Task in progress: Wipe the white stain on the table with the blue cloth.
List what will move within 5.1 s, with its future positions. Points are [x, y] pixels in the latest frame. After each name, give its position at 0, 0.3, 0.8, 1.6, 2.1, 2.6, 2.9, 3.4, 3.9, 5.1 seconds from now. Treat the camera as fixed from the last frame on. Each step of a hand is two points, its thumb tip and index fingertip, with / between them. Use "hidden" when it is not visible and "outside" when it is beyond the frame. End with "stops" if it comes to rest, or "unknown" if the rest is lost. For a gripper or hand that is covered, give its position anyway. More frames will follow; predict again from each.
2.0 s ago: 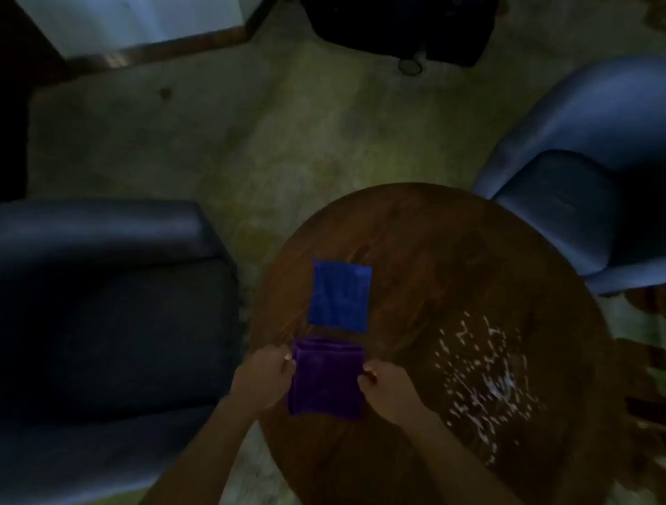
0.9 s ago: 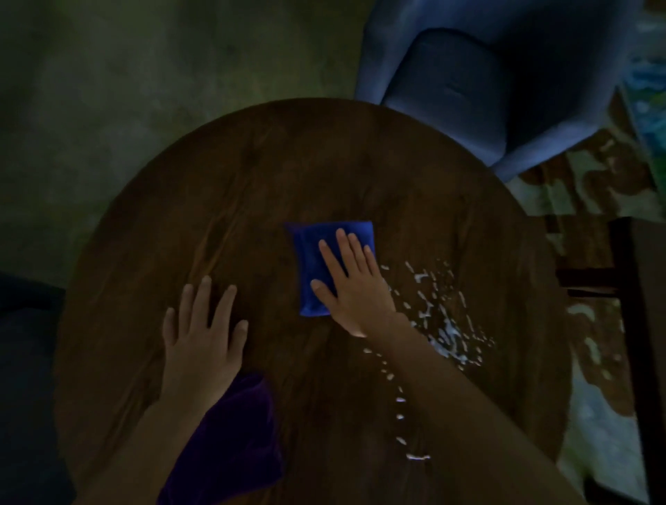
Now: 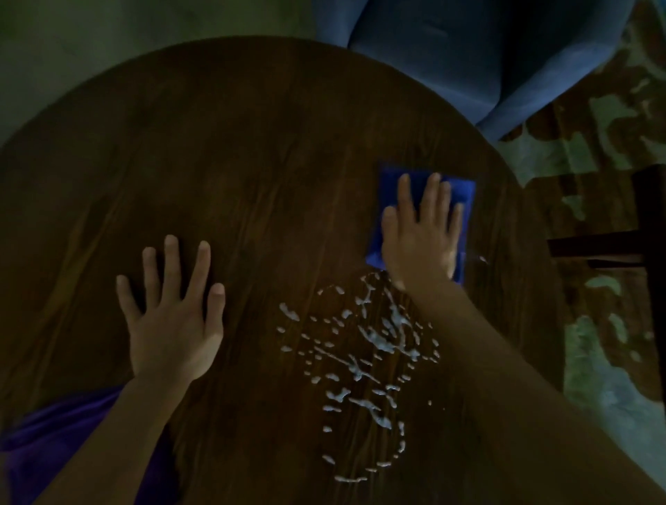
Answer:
blue cloth: [420, 224] [305, 265] [347, 308] [433, 221] [383, 363] [400, 418] [454, 286] [422, 292] [364, 434] [343, 465]
left hand: [216, 286]/[198, 244] [207, 282]/[190, 242] [204, 283]/[188, 243] [209, 282]/[191, 242] [215, 281]/[195, 240] [213, 284]/[195, 245] [234, 397]/[198, 349] [253, 503]/[220, 451] stops
right hand: [392, 209]/[412, 177] [276, 274]/[266, 231] [318, 327]/[306, 281] [409, 217]/[413, 180] [350, 372]/[346, 324] [365, 427]/[358, 374] [431, 281]/[436, 240] [391, 293]/[394, 249] [359, 424]/[349, 366] outside/[290, 459]

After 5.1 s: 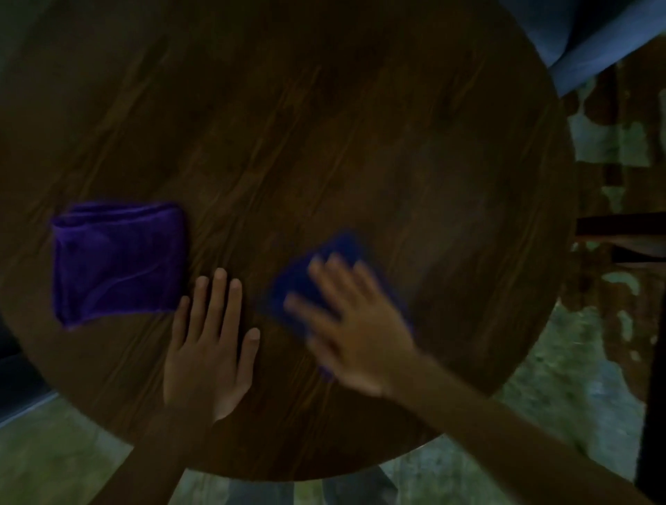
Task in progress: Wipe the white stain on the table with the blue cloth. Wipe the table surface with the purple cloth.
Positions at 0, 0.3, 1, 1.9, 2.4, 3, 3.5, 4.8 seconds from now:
blue cloth: [338, 302] [489, 198] [391, 331] [253, 126] [125, 123] [117, 120] stops
purple cloth: [119, 261] [119, 261] [119, 261] [119, 261] [119, 261] [143, 276] [233, 149] [522, 156]
left hand: [252, 326]/[231, 282] [256, 328]/[233, 283] [253, 327]/[227, 281] [20, 220]/[16, 186] [33, 227]/[17, 192] [69, 246]/[59, 209] [145, 257]/[103, 220] [284, 219]/[266, 176]
right hand: [310, 336]/[292, 292] [463, 197]/[473, 159] [370, 371]/[351, 326] [205, 127]/[218, 83] [77, 140]/[85, 93] [111, 304]/[109, 251] [236, 174]/[199, 138] [492, 157]/[514, 122]

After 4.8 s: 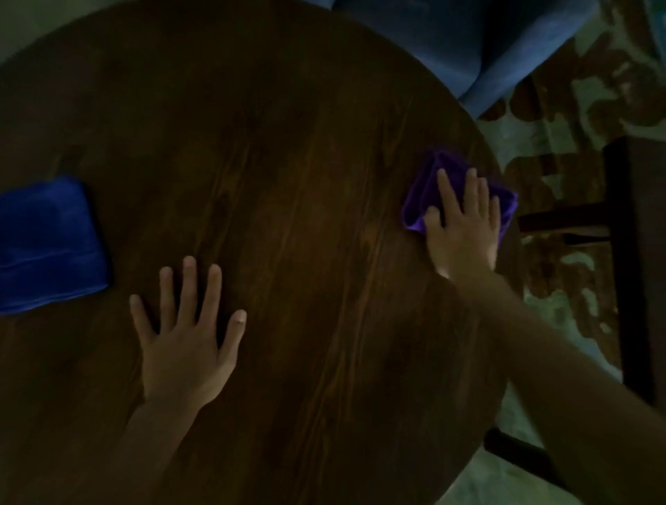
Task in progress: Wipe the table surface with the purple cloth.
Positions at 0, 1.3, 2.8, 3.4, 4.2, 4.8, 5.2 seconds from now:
purple cloth: [458, 200] [414, 392] [280, 310] [240, 381] [405, 194] [463, 281] [232, 331]
left hand: [239, 314]/[212, 269] [179, 385]/[156, 336] [166, 378]/[147, 332] [165, 378]/[150, 333] [167, 377]/[148, 332] [163, 377]/[142, 333] [123, 410]/[108, 363]
right hand: [431, 206]/[443, 169] [377, 399]/[402, 358] [296, 322]/[259, 305] [274, 389]/[230, 384] [373, 223]/[378, 185] [424, 299]/[438, 264] [202, 377]/[208, 324]

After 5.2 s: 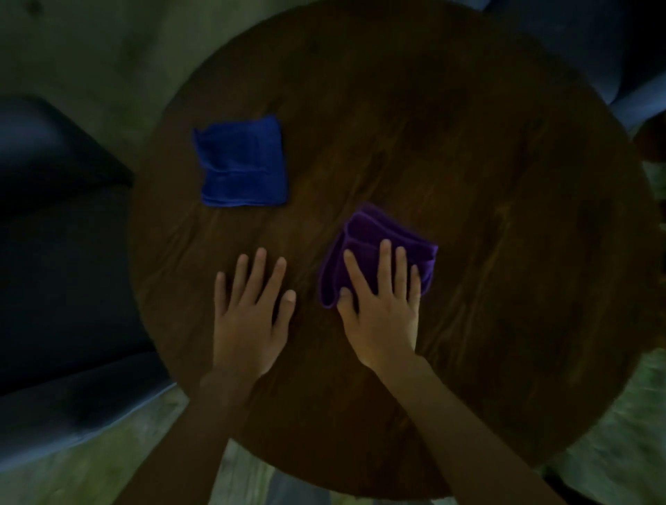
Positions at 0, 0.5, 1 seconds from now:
purple cloth: [376, 260] [253, 256] [251, 259]
left hand: [290, 293]/[279, 259] [236, 329]/[206, 294] [231, 332]/[207, 296]
right hand: [345, 290]/[356, 251] [230, 294]/[226, 254] [231, 293]/[225, 249]

